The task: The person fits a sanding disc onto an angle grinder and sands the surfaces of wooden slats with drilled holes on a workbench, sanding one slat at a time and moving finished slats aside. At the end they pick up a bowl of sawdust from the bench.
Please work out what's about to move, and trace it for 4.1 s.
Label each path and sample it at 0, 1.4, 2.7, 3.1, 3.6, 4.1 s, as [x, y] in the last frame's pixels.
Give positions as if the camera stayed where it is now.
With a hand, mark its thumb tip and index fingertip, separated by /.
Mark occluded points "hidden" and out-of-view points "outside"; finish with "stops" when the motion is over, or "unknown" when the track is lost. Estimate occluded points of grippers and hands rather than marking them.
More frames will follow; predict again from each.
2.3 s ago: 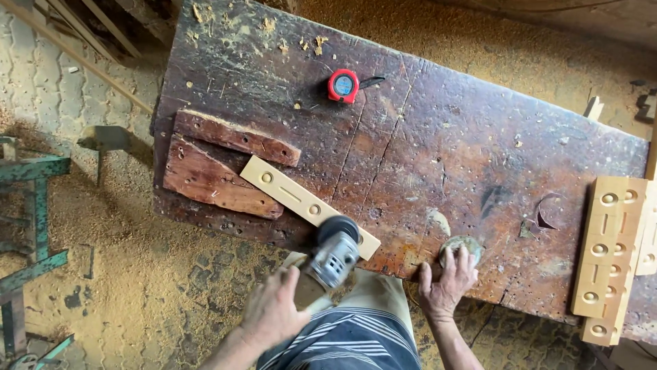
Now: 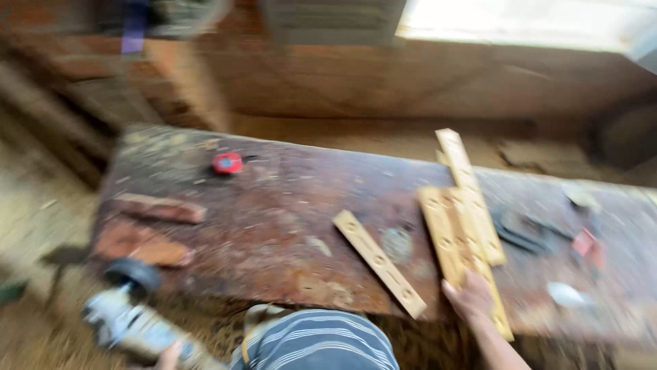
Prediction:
angle grinder: hidden outside [111, 293] [173, 288] [108, 276] [164, 295]
three-hole wooden slat: [446, 242] [110, 262] [168, 257] [178, 255] [182, 256] [183, 257]
right hand: [437, 283]/[455, 278] [212, 283]/[206, 260] [261, 271]/[274, 257] [272, 274]/[273, 276] stops

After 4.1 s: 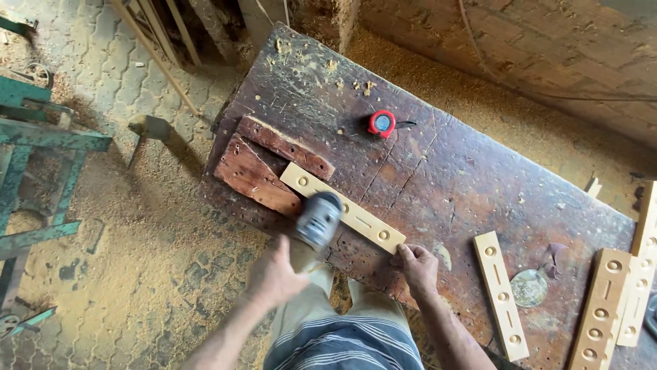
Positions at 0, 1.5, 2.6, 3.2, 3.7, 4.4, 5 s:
angle grinder: [311, 236] [343, 253] [315, 267] [305, 259] [289, 226] [381, 258] [385, 263]
short three-hole wooden slat: [502, 296] [502, 296] [460, 276] stops
left hand: [306, 274]/[291, 242] [342, 291]/[318, 250] [329, 307]/[305, 282] [318, 300]/[297, 280] [303, 264]/[275, 244] [373, 297]/[354, 271] [374, 298]/[353, 265]
right hand: [402, 245]/[399, 248] [410, 253]/[406, 249] [464, 291]/[473, 267] stops

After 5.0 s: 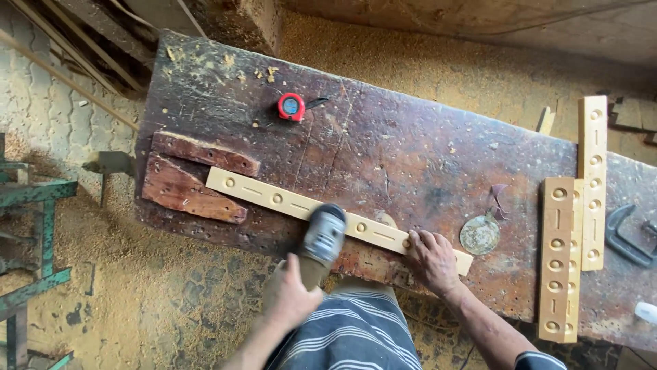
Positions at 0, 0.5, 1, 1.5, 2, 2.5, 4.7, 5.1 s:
angle grinder: [319, 249] [263, 242] [292, 252] [217, 217] [322, 263] [187, 230] hidden [263, 283]
short three-hole wooden slat: [407, 243] [407, 249] [406, 249] [406, 250] [407, 249] [408, 249] [501, 250] [501, 250]
five-hole wooden slat: [556, 264] [556, 264] [556, 264] [556, 264] [556, 264] [556, 264] [559, 251] [520, 237]
left hand: [312, 285]/[289, 259] [271, 273]/[237, 245] [289, 297]/[269, 260] [226, 254]/[199, 236] [310, 301]/[296, 266] [203, 268]/[180, 250] unknown
right hand: [407, 261]/[413, 231] [406, 264]/[414, 234] [404, 264]/[409, 237] [407, 265]/[414, 237] [404, 265]/[412, 236] [407, 265]/[416, 237] [540, 282]/[571, 273] [510, 273]/[523, 256]

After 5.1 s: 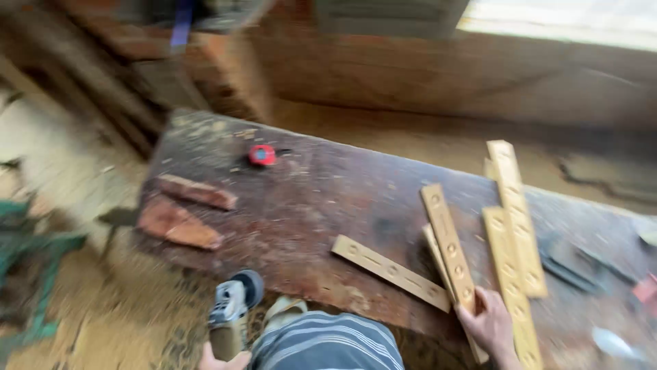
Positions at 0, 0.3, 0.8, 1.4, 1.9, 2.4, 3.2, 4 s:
angle grinder: [230, 317] [208, 336] [169, 359] [177, 349] [189, 344] [190, 322] [263, 279] [155, 239]
three-hole wooden slat: [392, 272] [392, 272] [392, 272] [382, 282] [375, 288] [376, 293] [374, 298] [383, 305]
five-hole wooden slat: [456, 267] [289, 262] [238, 238] [243, 240] stops
left hand: [243, 357]/[219, 345] outside/[202, 360] outside outside outside [200, 355]/[184, 348] [261, 317]/[247, 292] [163, 271]/[146, 258]
right hand: [451, 302]/[463, 287] [325, 289]/[328, 279] [265, 262]/[269, 239] [368, 287]/[373, 263] [364, 299]/[364, 270] [364, 301]/[367, 273] [361, 307]/[365, 276] [364, 312]/[368, 281]

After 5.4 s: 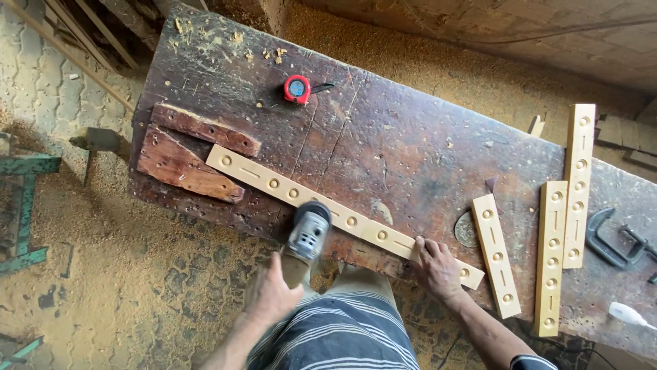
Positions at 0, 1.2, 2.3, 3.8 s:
angle grinder: [304, 245] [266, 221] [198, 190] [282, 229]
left hand: [297, 284]/[278, 257] [264, 258]/[235, 224] [212, 229]/[183, 207] [276, 267]/[255, 240]

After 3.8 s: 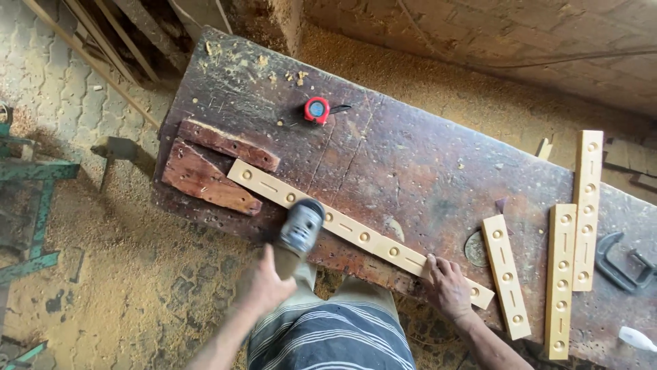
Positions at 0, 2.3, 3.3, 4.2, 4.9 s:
angle grinder: [296, 241] hidden [164, 254] [306, 238] [232, 233]
three-hole wooden slat: [434, 272] [465, 261] stops
five-hole wooden slat: [309, 208] [309, 208] [309, 208] [309, 208] [477, 286]
yellowish five-hole wooden slat: [560, 284] [587, 268] [291, 206] [301, 197] [309, 196]
right hand: [425, 280]/[432, 253] [537, 290]/[555, 283] [324, 232]/[334, 201] [385, 242]/[384, 240] [454, 282]/[466, 264]

